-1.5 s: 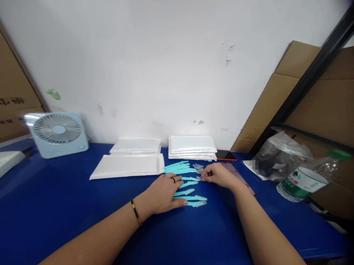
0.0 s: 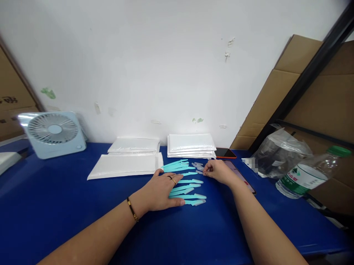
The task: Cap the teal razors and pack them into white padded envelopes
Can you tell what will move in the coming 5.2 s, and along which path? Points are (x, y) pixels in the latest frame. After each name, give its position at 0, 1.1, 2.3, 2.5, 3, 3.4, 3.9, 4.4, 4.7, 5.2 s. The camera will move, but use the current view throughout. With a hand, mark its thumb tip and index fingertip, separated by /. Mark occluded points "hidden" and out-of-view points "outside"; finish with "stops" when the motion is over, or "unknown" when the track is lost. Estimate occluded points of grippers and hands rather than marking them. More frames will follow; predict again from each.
left hand: (186, 204)/(186, 176) (185, 197)/(185, 174) (186, 201)/(185, 177) (186, 200)/(185, 177) (185, 201)/(185, 178) (185, 200)/(185, 177) (185, 197)/(186, 176) (186, 199)/(187, 177) (187, 202)/(188, 178) (185, 195)/(185, 171)
right hand: (206, 173)/(204, 175) (208, 169)/(203, 166) (205, 180)/(207, 179) (206, 179)/(204, 178) (200, 176)/(197, 176) (204, 176)/(202, 176) (212, 167)/(207, 166) (205, 174)/(203, 173) (202, 175)/(199, 175) (207, 168)/(205, 166)

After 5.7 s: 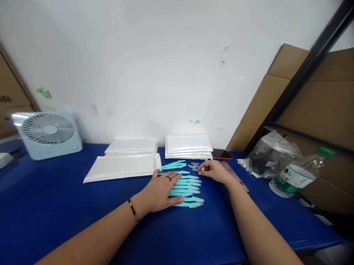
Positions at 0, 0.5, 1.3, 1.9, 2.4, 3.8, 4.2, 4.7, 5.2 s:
left hand: (185, 200)/(185, 175) (185, 200)/(185, 175) (185, 200)/(185, 175) (183, 192)/(183, 172) (182, 192)/(181, 171) (182, 188)/(180, 169) (186, 195)/(185, 173) (185, 195)/(185, 172) (189, 203)/(189, 176)
right hand: (200, 173)/(199, 171) (197, 174)/(194, 175) (198, 174)/(195, 176) (197, 168)/(192, 166) (199, 170)/(196, 171) (199, 170)/(199, 169) (199, 172)/(197, 172) (197, 172)/(196, 174) (194, 174)/(192, 174)

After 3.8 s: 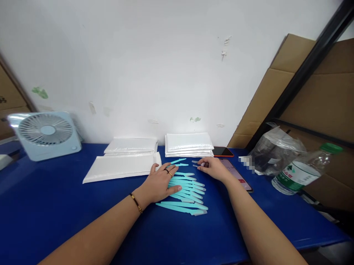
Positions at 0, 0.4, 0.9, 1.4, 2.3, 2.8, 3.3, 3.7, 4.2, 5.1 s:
bunch of teal razors: (185, 191) (186, 191) (186, 192) (187, 194) (186, 195) (184, 196) (187, 203) (185, 194) (168, 177) (169, 193)
left hand: (182, 187)/(181, 167) (186, 194)/(186, 172) (185, 195)/(185, 171) (190, 202)/(189, 175) (184, 192)/(183, 168) (181, 217)/(183, 174) (183, 209)/(182, 202) (178, 198)/(179, 195) (181, 176)/(180, 168) unknown
right hand: (200, 168)/(199, 167) (199, 170)/(198, 171) (198, 170)/(196, 173) (194, 172)/(192, 173) (195, 167)/(191, 167) (198, 208)/(188, 173) (196, 209)/(189, 203) (192, 199)/(187, 191) (155, 161)/(163, 165) (161, 172)/(163, 176)

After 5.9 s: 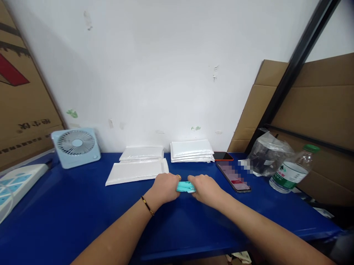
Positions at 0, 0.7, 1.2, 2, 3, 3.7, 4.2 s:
bunch of teal razors: (186, 187) (195, 204) (193, 182) (189, 176) hidden hidden hidden
white padded envelope: (137, 172) (137, 172) (137, 171) (158, 175) (172, 167) (184, 204) (183, 206)
left hand: (177, 188)/(177, 185) (192, 190)/(190, 193) (165, 179)/(165, 160) (166, 183)/(168, 172) (181, 168)/(179, 155) (177, 213)/(187, 214) (181, 242)/(181, 238)
right hand: (196, 191)/(193, 186) (191, 212)/(188, 215) (192, 194)/(198, 192) (203, 174)/(199, 174) (181, 148)/(166, 135) (209, 229)/(207, 228) (203, 232)/(204, 238)

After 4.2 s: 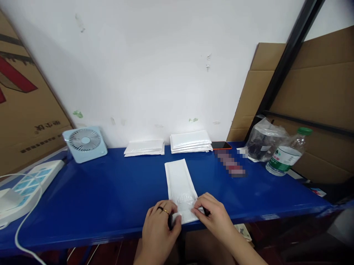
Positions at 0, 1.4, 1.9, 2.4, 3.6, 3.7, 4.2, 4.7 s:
white padded envelope: (181, 190) (144, 140) stops
white padded envelope: (190, 138) (190, 138) (187, 142) (183, 148) (179, 160) (181, 154) (180, 155) (169, 156)
right hand: (196, 208)/(198, 212) (167, 133)/(169, 129) unknown

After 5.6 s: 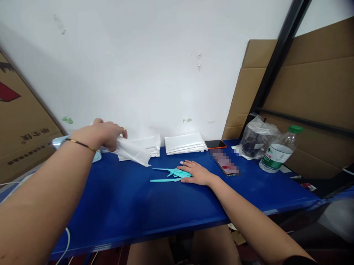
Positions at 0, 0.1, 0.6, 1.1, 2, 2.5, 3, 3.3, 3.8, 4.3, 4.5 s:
white padded envelope: (128, 149) (125, 154) (113, 175) stops
left hand: (117, 145)/(124, 136) (106, 155)/(117, 145) (174, 182)/(174, 165) (181, 191)/(178, 165) (167, 163)/(167, 160) (171, 166)/(170, 167) (174, 169)/(173, 169) (169, 167)/(168, 169) (176, 173)/(173, 173) (170, 165)/(169, 167) (172, 169)/(171, 169)
right hand: (183, 181)/(178, 167) (184, 181)/(178, 168) (197, 190)/(187, 163) (187, 187)/(182, 162) (188, 160)/(189, 159) (186, 164)/(187, 163) (193, 169)/(192, 165) (189, 163)/(189, 162) (186, 173)/(186, 169) (191, 161)/(192, 161) (192, 167)/(193, 165)

